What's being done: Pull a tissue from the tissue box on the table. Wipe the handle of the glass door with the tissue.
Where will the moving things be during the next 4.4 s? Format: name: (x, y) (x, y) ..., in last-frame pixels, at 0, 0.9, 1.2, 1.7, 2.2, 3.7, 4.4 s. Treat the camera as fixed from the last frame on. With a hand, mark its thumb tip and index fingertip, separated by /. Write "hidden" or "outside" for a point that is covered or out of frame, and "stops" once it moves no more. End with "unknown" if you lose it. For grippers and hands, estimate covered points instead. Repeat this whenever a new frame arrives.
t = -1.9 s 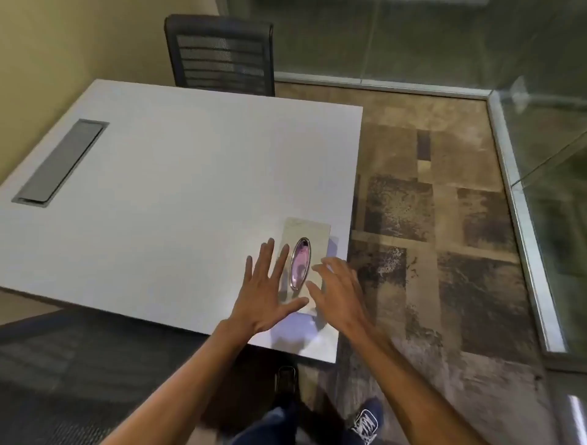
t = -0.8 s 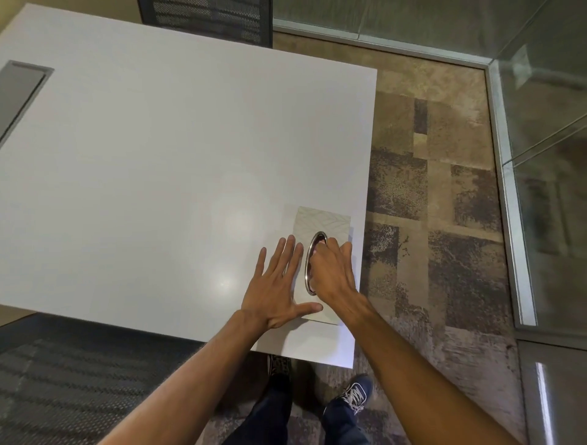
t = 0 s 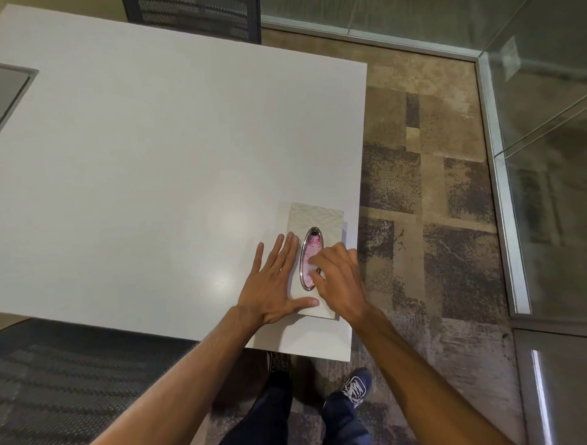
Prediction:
white paper tissue: (312, 258) (376, 271) (460, 306) outside outside outside outside
left hand: (319, 299)/(294, 238) (355, 309)/(315, 220) (455, 338)/(415, 229) outside outside outside outside
right hand: (314, 275)/(312, 267) (400, 263)/(411, 261) (492, 315)/(521, 302) outside outside outside outside

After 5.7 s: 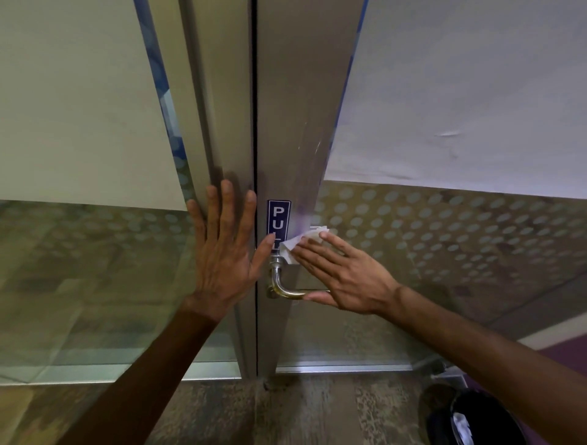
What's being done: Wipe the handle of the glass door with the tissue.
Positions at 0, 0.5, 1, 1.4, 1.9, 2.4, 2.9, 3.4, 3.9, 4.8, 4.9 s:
white paper tissue: (302, 244) (299, 220) (302, 203) (300, 237) (296, 241) (300, 224) (303, 216) (300, 228) (302, 239) (309, 248) (311, 229)
right hand: (304, 287)/(298, 240) (292, 279)/(289, 223) (293, 263)/(294, 203) (296, 292)/(299, 237) (297, 283)/(299, 239) (289, 271)/(299, 223) (296, 247)/(304, 202) (298, 267)/(298, 220) (299, 286)/(298, 234) (309, 300)/(305, 243) (305, 283)/(306, 223)

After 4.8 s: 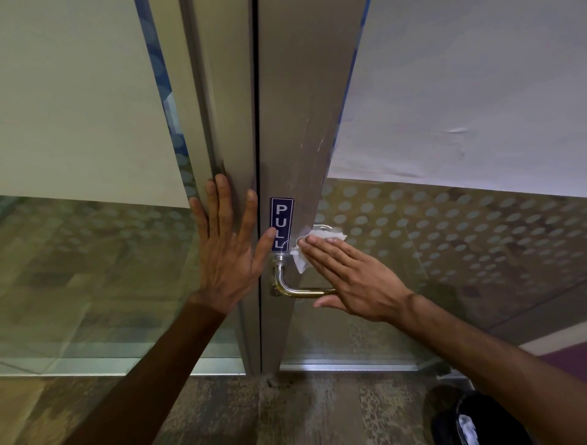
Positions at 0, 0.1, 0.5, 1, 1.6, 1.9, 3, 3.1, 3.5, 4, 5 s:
white paper tissue: (313, 246) (315, 227) (302, 245) (304, 242) (290, 253) (274, 281) (326, 289) (326, 289) (283, 303) (278, 278) (339, 284)
left hand: (273, 225)/(246, 188) (273, 225)/(246, 188) (272, 225)/(246, 188) (271, 225)/(247, 187) (270, 227)/(246, 187) (269, 229)/(247, 188) (266, 234)/(242, 200) (265, 234)/(240, 198) (266, 235)/(243, 198) stops
right hand: (311, 298)/(308, 241) (308, 282)/(310, 221) (303, 301)/(294, 241) (311, 296)/(299, 236) (310, 260)/(290, 243) (286, 287)/(276, 281) (337, 293)/(327, 287) (339, 294)/(327, 288) (295, 313)/(289, 283) (291, 290)/(279, 277) (344, 288)/(348, 273)

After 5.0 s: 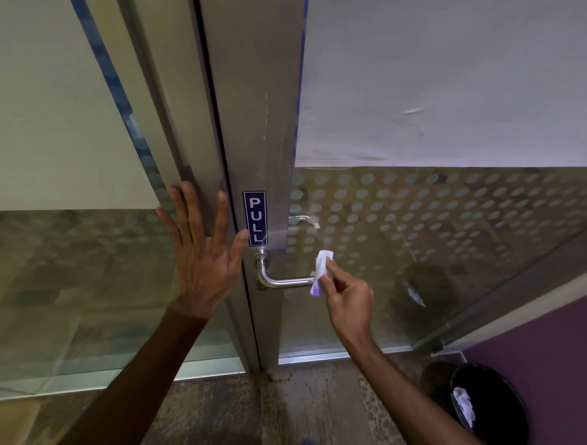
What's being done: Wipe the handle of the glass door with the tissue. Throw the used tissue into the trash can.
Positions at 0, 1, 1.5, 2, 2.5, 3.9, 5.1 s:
white paper tissue: (321, 272) (302, 285) (281, 281) (260, 278) (283, 286) (363, 339) outside
left hand: (244, 227)/(215, 190) (242, 226)/(215, 189) (244, 227)/(217, 189) (244, 227)/(218, 189) (243, 225)/(215, 188) (365, 360)/(383, 365) outside
right hand: (326, 275)/(328, 260) (311, 292)/(307, 275) (295, 273)/(293, 273) (261, 272)/(269, 281) (300, 285)/(286, 269) (385, 366)/(372, 352) outside

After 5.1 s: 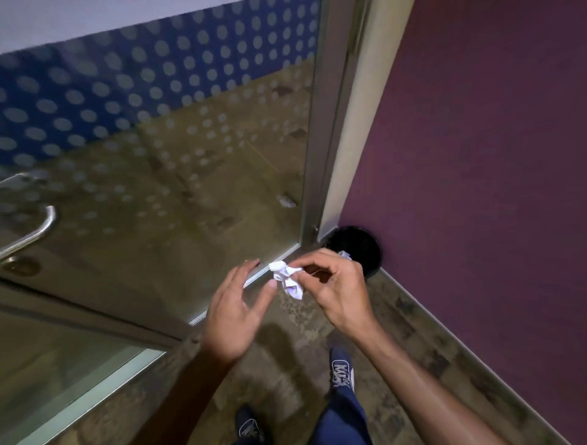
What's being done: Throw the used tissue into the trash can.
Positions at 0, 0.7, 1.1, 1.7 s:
white paper tissue: (288, 279) (384, 231) (368, 245) (351, 252)
left hand: (272, 283)/(262, 262) (364, 236)/(353, 214) (351, 249)/(343, 233) (335, 256)/(327, 243)
right hand: (296, 273)/(292, 267) (395, 235)/(389, 227) (373, 248)/(372, 245) (355, 252)/(355, 249)

